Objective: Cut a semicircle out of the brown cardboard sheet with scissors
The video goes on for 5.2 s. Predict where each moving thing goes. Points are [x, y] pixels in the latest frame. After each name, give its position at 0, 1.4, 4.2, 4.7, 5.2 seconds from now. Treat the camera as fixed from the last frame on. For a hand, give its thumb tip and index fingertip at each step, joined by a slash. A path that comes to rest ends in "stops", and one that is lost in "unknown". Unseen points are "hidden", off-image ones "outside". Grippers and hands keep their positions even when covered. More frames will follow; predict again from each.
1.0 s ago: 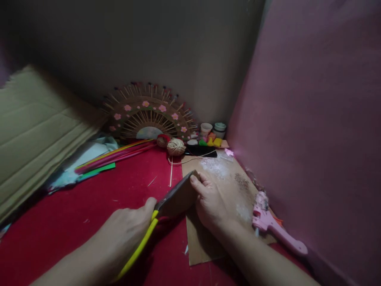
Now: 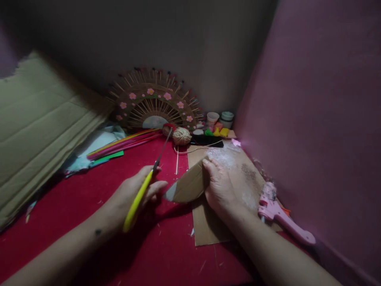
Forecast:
yellow-handled scissors: hidden [143, 167] hidden hidden [156, 187]
brown cardboard semicircle: [189, 184] [183, 175] [200, 164] stops
right hand: [203, 161]/[203, 166] [192, 165]/[184, 164] [195, 169]/[200, 160] [194, 169]/[198, 155] [194, 170]/[197, 158]

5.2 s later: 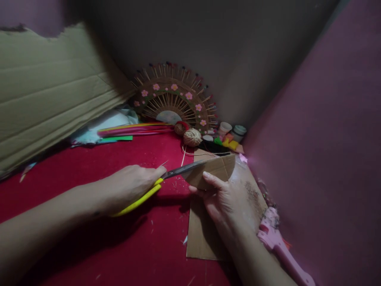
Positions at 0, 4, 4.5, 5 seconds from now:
brown cardboard semicircle: [210, 172] [194, 176] stops
right hand: [204, 173]/[208, 162] [212, 164]/[207, 160] [215, 163]/[211, 160] [215, 164]/[207, 161]

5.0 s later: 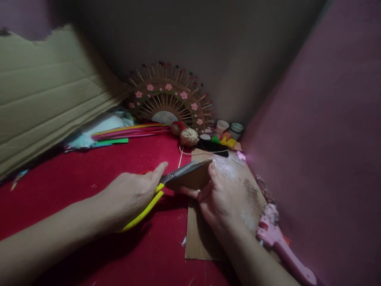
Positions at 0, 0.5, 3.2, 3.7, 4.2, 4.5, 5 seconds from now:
yellow-handled scissors: [161, 185] [160, 187] hidden [161, 187] [153, 168] [149, 156] hidden
brown cardboard semicircle: [190, 177] [190, 179] [189, 183] [187, 181] [189, 180] [189, 176] [169, 199]
left hand: [153, 192]/[164, 165] [150, 196]/[158, 184] unknown
right hand: [211, 163]/[203, 161] [210, 164]/[200, 163] [203, 169]/[194, 164] [204, 168]/[193, 164] [213, 163]/[203, 162] [212, 164]/[203, 162] [177, 204]/[164, 195]

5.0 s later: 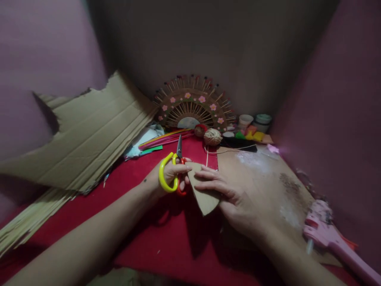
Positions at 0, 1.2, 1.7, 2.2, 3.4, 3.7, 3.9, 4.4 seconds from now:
yellow-handled scissors: hidden [190, 168] [191, 168] [189, 167] [192, 181] [193, 184] stops
brown cardboard semicircle: [203, 189] [221, 175] [222, 177] [222, 178] [227, 170] stops
right hand: [211, 195]/[199, 186] [224, 172]/[223, 161] [222, 173]/[224, 169] [222, 174]/[223, 169] [231, 167]/[234, 154] stops

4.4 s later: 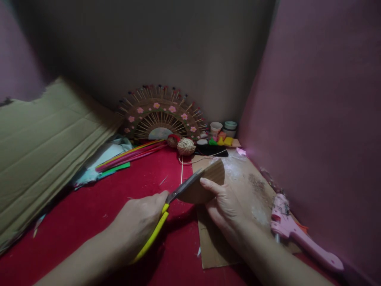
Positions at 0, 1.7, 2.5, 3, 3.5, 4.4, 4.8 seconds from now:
yellow-handled scissors: [165, 207] [166, 208] [165, 208] hidden hidden [166, 209] [156, 186]
left hand: [163, 214]/[167, 207] [163, 223]/[169, 211] [160, 223]/[165, 213] unknown

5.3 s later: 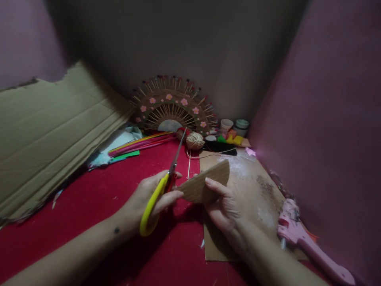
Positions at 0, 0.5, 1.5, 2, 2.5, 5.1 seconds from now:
brown cardboard semicircle: [204, 183] [204, 183] [204, 185] [202, 186] [201, 185] [219, 170]
left hand: [183, 191]/[180, 181] [184, 193]/[181, 187] [186, 191]/[177, 191] [185, 193]/[177, 192] [182, 191]/[179, 179] unknown
right hand: [206, 180]/[208, 169] [204, 182]/[205, 168] [203, 181]/[203, 172] [215, 172]/[214, 170] [213, 172]/[213, 167] [218, 172]/[225, 156]

